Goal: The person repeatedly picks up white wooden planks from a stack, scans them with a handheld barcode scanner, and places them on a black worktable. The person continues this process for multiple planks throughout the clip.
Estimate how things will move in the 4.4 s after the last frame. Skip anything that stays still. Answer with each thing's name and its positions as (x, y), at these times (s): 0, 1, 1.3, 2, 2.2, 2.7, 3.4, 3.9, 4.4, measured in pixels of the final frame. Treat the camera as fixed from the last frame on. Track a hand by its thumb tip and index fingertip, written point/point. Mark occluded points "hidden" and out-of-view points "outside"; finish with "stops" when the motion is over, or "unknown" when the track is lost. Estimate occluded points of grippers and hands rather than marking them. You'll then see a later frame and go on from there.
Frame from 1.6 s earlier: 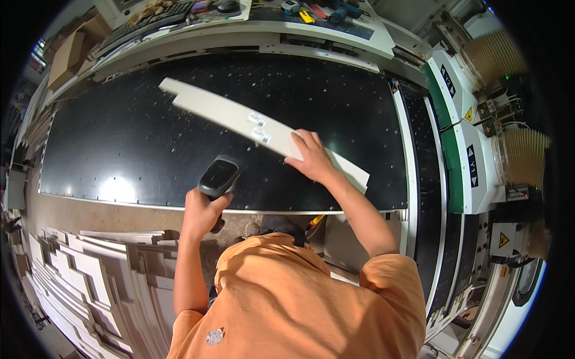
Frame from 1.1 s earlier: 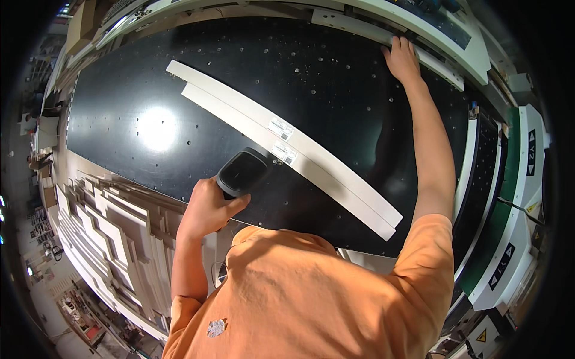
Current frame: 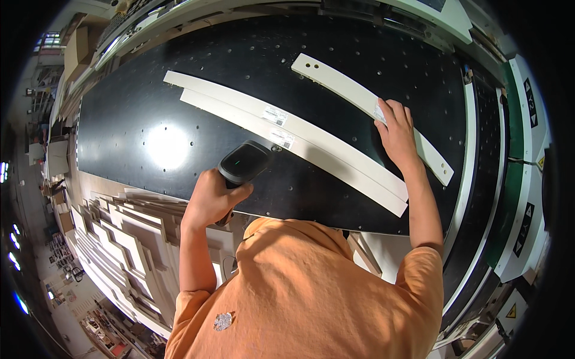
handheld barcode scanner: (244, 163) (224, 170) (208, 174) (197, 176) (195, 179) (199, 175) (203, 171) (173, 242) outside
long narrow white plank: (293, 123) (287, 119) (285, 108) (362, 22) (372, 19) (376, 17) (376, 17) hidden hidden
white plank with paired end holes: (379, 109) (266, 187) (250, 185) (248, 191) (246, 193) (249, 190) (251, 183) (208, 231) (223, 357)
left hand: (247, 186)/(237, 189) (241, 180)/(239, 171) (219, 178)/(219, 172) (208, 181)/(210, 177) (206, 184)/(206, 178) (208, 179)/(213, 180) (213, 173)/(219, 174) (186, 245)/(179, 234) outside
right hand: (380, 122)/(381, 100) (290, 164)/(296, 130) (297, 129)/(302, 98) (361, 28)/(364, 19) (365, 23)/(370, 18) (380, 31)/(393, 31) (379, 30)/(383, 24) (310, 227)/(292, 187) (255, 317)/(234, 321)

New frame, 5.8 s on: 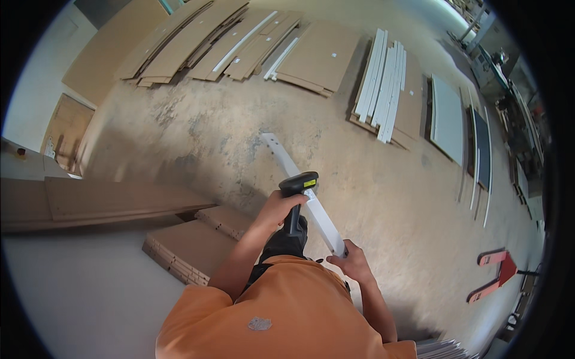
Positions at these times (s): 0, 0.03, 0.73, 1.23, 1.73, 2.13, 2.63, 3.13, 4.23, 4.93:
handheld barcode scanner: (298, 186) (299, 175) (194, 171) (174, 142) (170, 91) (184, 88) (181, 80) (221, 41) (298, 272) outside
white plank with paired end holes: (307, 193) (310, 187) (315, 145) (251, 48) (252, 40) (260, 40) (261, 39) (261, 39) hidden hidden
left hand: (305, 199)/(303, 205) (306, 187)/(304, 193) (198, 175)/(192, 181) (179, 141)/(173, 149) (173, 90)/(170, 94) (191, 89)/(189, 92) (182, 78)/(179, 81) (218, 43)/(216, 45) (284, 258)/(288, 262) outside
right hand: (329, 262)/(340, 251) (328, 248)/(338, 240) (308, 154)/(313, 156) (247, 67)/(254, 73) (242, 54)/(248, 59) (248, 53)/(255, 56) (256, 75)/(261, 77) (225, 137)/(229, 142) (246, 218)/(242, 217) (255, 340)/(256, 336)

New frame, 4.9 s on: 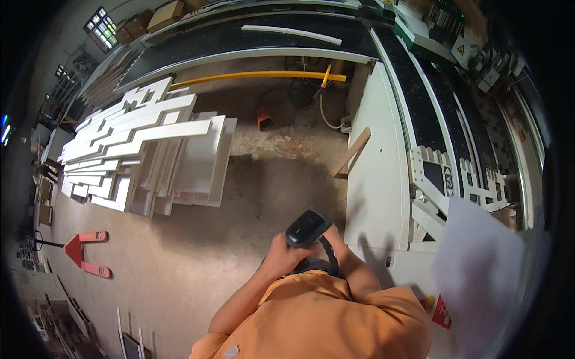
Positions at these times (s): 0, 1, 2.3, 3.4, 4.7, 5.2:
handheld barcode scanner: (307, 230) (247, 50) (234, 56) (225, 59) (248, 50) (245, 79)
long narrow white plank: hidden (297, 29) (297, 29) (297, 29) (269, 34) (249, 36)
long narrow white plank: (292, 31) (292, 31) (287, 32) (333, 20) hidden hidden
left hand: (315, 248)/(310, 242) (253, 49)/(252, 52) (236, 56)/(238, 59) (227, 59)/(230, 62) (253, 48)/(253, 51) (253, 77)/(254, 82)
right hand: (316, 226)/(317, 228) (308, 29)/(308, 28) (286, 38)/(283, 34) (339, 21)/(342, 18) (290, 41)/(285, 37) (239, 57)/(237, 50)

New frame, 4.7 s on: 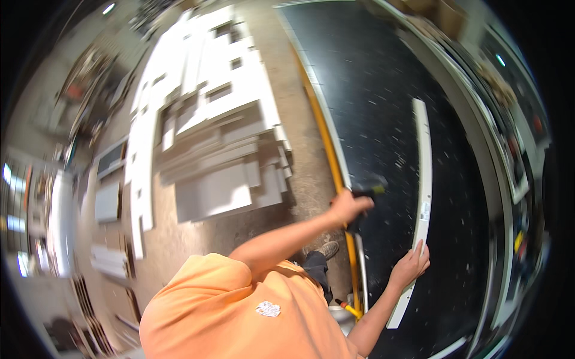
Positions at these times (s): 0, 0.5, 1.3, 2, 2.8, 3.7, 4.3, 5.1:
handheld barcode scanner: (367, 194) (263, 240) (215, 197) (222, 199) (207, 217) (188, 150) (273, 146) (321, 138)
long narrow white plank: (424, 208) (398, 180) stops
pair of long white planks: hidden hidden (176, 60) (174, 68) (170, 127) (216, 186) (307, 214) (337, 202)
short white plank: hidden hidden hidden hidden (174, 65) (198, 112) (292, 115) (371, 127)
left hand: (369, 203)/(367, 203) (260, 257)/(264, 252) (220, 205)/(223, 204) (226, 206)/(230, 209) (210, 222)/(217, 229) (185, 153)/(197, 146) (269, 148)/(282, 148) (321, 140)/(326, 150)
right hand: (413, 251)/(421, 240) (346, 183)/(361, 172) (177, 89)/(193, 66) (182, 94)/(193, 80) (204, 181)/(212, 150) (289, 292)/(299, 261) (317, 312)/(340, 292) (305, 303)/(336, 288)

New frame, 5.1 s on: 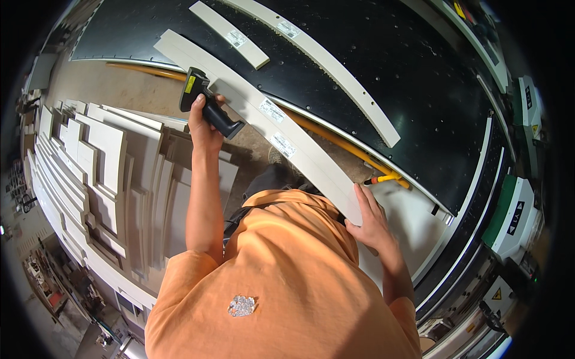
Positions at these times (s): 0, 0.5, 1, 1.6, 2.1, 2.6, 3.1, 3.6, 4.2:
handheld barcode scanner: (198, 92) (157, 158) outside (224, 354) (217, 357) outside (232, 353) (216, 349) (214, 353)
pair of long white planks: (273, 124) (210, 247) outside outside outside outside (195, 357) stops
left hand: (199, 95)/(214, 95) (165, 163)/(175, 150) outside/(198, 355) (223, 353)/(225, 348) (216, 356)/(218, 353) outside/(229, 358) (229, 353)/(229, 351) (212, 349)/(212, 346) (212, 354)/(213, 351)
right hand: (349, 221)/(357, 184) (357, 208)/(357, 180) (310, 251)/(290, 254) (259, 310)/(236, 313) (210, 332)/(204, 326) (200, 330)/(199, 324) (206, 321)/(200, 318) (210, 320)/(204, 318) (201, 307)/(198, 303)

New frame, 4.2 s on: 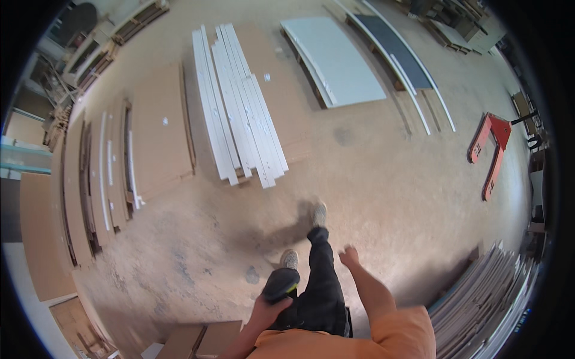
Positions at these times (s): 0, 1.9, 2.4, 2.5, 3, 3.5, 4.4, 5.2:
handheld barcode scanner: (280, 285) outside outside outside outside outside outside outside
left hand: (288, 299)/(286, 290) outside outside outside outside outside outside outside
right hand: (339, 253)/(345, 251) outside outside outside outside outside outside outside

